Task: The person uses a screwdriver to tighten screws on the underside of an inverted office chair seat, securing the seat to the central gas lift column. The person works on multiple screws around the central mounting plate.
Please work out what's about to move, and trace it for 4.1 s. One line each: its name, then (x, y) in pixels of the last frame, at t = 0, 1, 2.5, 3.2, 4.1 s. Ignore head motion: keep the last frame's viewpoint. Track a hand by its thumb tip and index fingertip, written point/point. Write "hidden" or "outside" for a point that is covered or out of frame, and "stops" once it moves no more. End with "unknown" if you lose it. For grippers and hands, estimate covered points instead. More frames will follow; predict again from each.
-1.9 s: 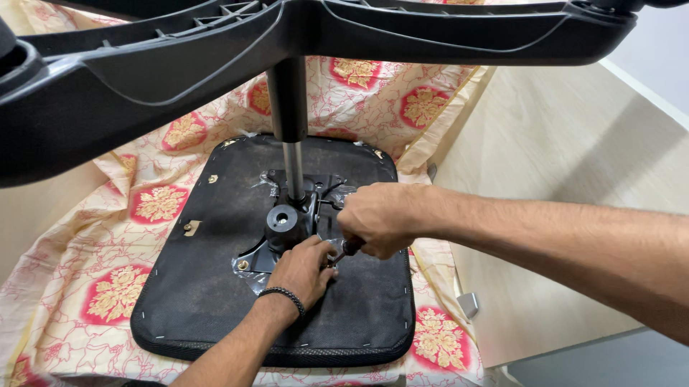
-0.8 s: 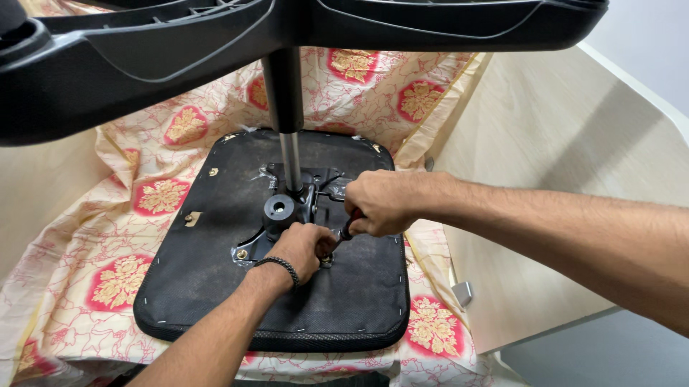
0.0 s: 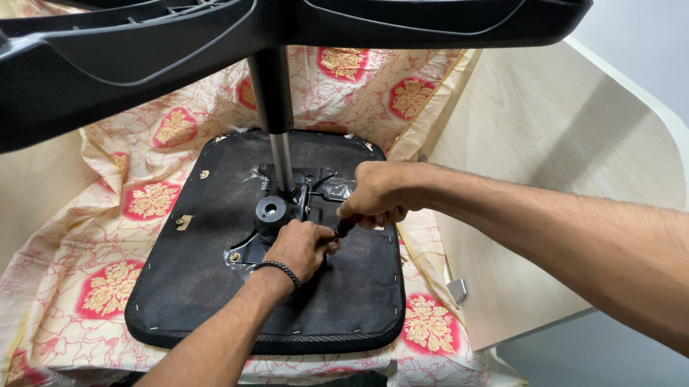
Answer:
left hand: (333, 244)/(338, 242) (347, 243)/(349, 229) (338, 245)/(329, 244) (335, 244)/(336, 240) (334, 240)/(338, 238)
right hand: (337, 217)/(365, 225) (328, 224)/(369, 224) (348, 222)/(334, 224) (338, 232)/(361, 225) (345, 226)/(366, 226)

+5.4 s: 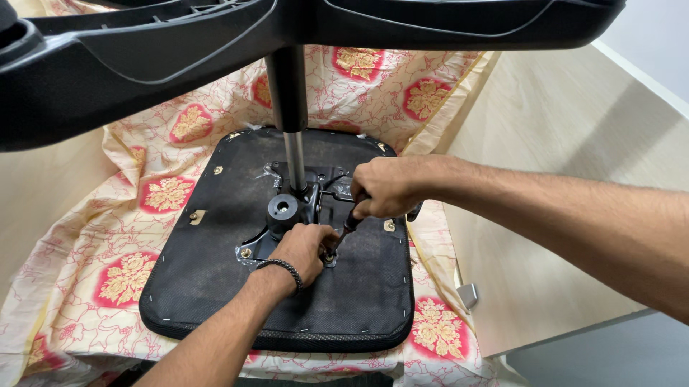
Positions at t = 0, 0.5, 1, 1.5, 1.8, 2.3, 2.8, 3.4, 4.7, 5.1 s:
black and red screwdriver: (352, 221) (343, 227) (348, 235) (346, 232) (341, 232) (341, 229) (340, 229) (338, 234) (342, 213) (345, 217)
left hand: (312, 254)/(336, 236) (337, 244)/(340, 242) (337, 248)/(340, 241) (321, 264)/(326, 249) (341, 249)/(336, 239) (338, 247)/(338, 245) (331, 247)/(333, 243) (335, 249)/(333, 243) (342, 247)/(331, 242) (347, 240)/(343, 235)
right hand: (359, 218)/(369, 208) (359, 217)/(343, 218) (340, 236)/(365, 243) (359, 237)/(368, 225) (362, 222)/(362, 217) (335, 220)/(362, 229) (361, 221)/(343, 221) (327, 229)/(361, 218) (337, 234)/(336, 215) (344, 216)/(345, 203)

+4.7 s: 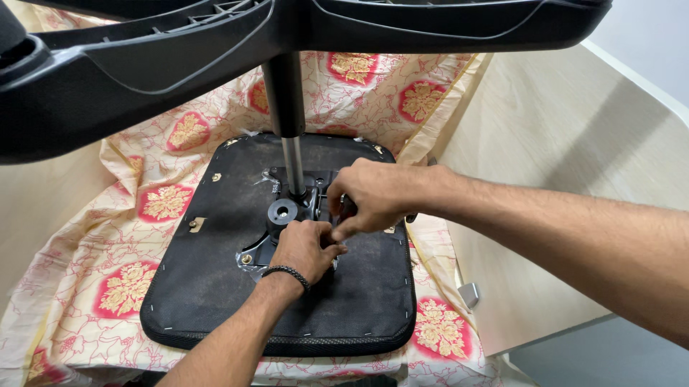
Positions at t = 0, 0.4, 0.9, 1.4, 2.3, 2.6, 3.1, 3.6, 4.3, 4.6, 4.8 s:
black and red screwdriver: (344, 215) (347, 219) (350, 227) (352, 228) (345, 239) (344, 241) (357, 233) (343, 237) (355, 234) (347, 241) (347, 244)
left hand: (344, 249)/(333, 244) (349, 242)/(345, 237) (338, 247)/(345, 242) (327, 263)/(332, 251) (331, 263)/(328, 253) (331, 267)/(328, 262) (324, 262)/(331, 255) (326, 266)/(323, 258) (333, 255)/(339, 253) (333, 259)/(334, 260) (333, 258)/(333, 257)
right hand: (339, 236)/(338, 217) (346, 218)/(347, 205) (343, 221)/(365, 234) (371, 231)/(370, 222) (351, 234)/(375, 231) (371, 229)/(366, 226) (345, 223)/(360, 233) (357, 239)/(364, 230) (347, 238)/(362, 239) (363, 237)/(372, 232) (374, 237)/(371, 229)

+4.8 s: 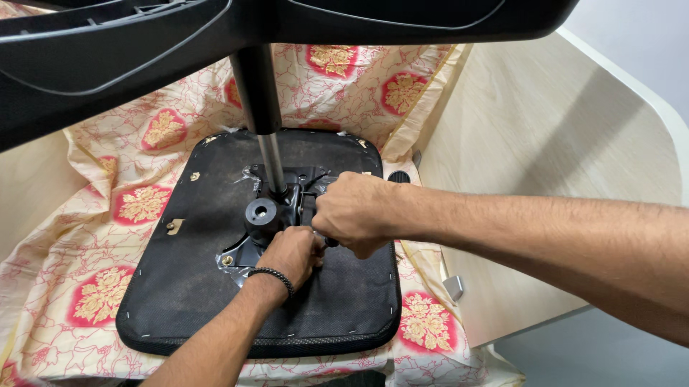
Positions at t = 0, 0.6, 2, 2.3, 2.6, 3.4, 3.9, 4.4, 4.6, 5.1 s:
black and red screwdriver: (329, 242) (330, 235) (314, 245) (322, 241) (339, 232) (318, 247) (338, 230) (323, 243) (322, 236) (325, 232)
right hand: (356, 235)/(354, 227) (332, 227)/(352, 232) (335, 242)/(331, 232) (347, 231)/(340, 225) (318, 221)/(342, 236) (353, 241)/(348, 234) (325, 222)/(339, 231) (350, 237)/(340, 227) (339, 234)/(332, 221) (334, 233)/(346, 213)

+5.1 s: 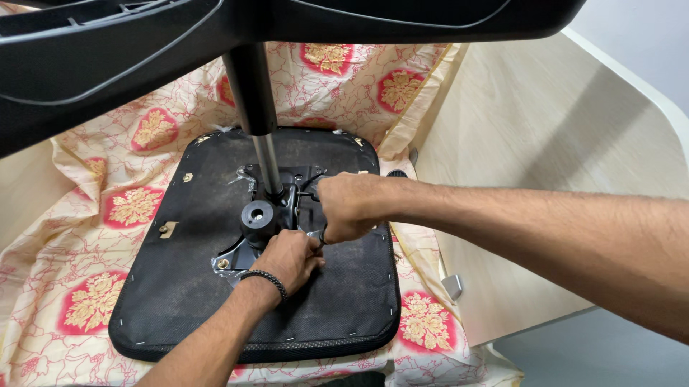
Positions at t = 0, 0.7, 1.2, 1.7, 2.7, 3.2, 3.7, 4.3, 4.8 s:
black and red screwdriver: (324, 238) (327, 239) (320, 245) (325, 242) (326, 242) (337, 238) (335, 241) (341, 229) (318, 249)
right hand: (333, 238)/(345, 217) (312, 237)/(341, 245) (342, 235)/(339, 226) (337, 239)/(362, 233) (347, 240)/(357, 232) (328, 226)/(351, 235) (349, 239)/(362, 235) (325, 216)/(341, 229) (352, 240)/(353, 234)

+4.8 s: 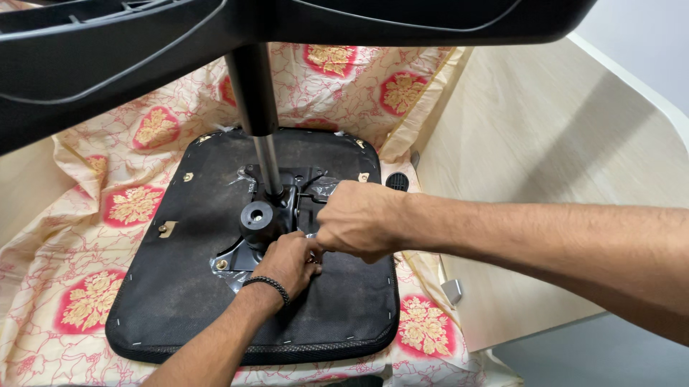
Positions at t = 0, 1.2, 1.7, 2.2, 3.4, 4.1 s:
black and red screwdriver: (321, 248) (341, 232) (345, 229) (343, 215) (358, 220) (361, 235)
brass screw: hidden (317, 260) (318, 259) (320, 256) (315, 237) (314, 243)
left hand: (319, 268)/(316, 263) (316, 262)/(313, 254) (321, 262)/(314, 251) (322, 257)/(312, 247) (330, 262)/(301, 245) (323, 254)/(298, 270)
right hand: (356, 240)/(357, 235) (363, 232)/(343, 222) (347, 231)/(355, 224) (356, 219)/(342, 217) (371, 228)/(366, 216) (365, 237)/(378, 238)

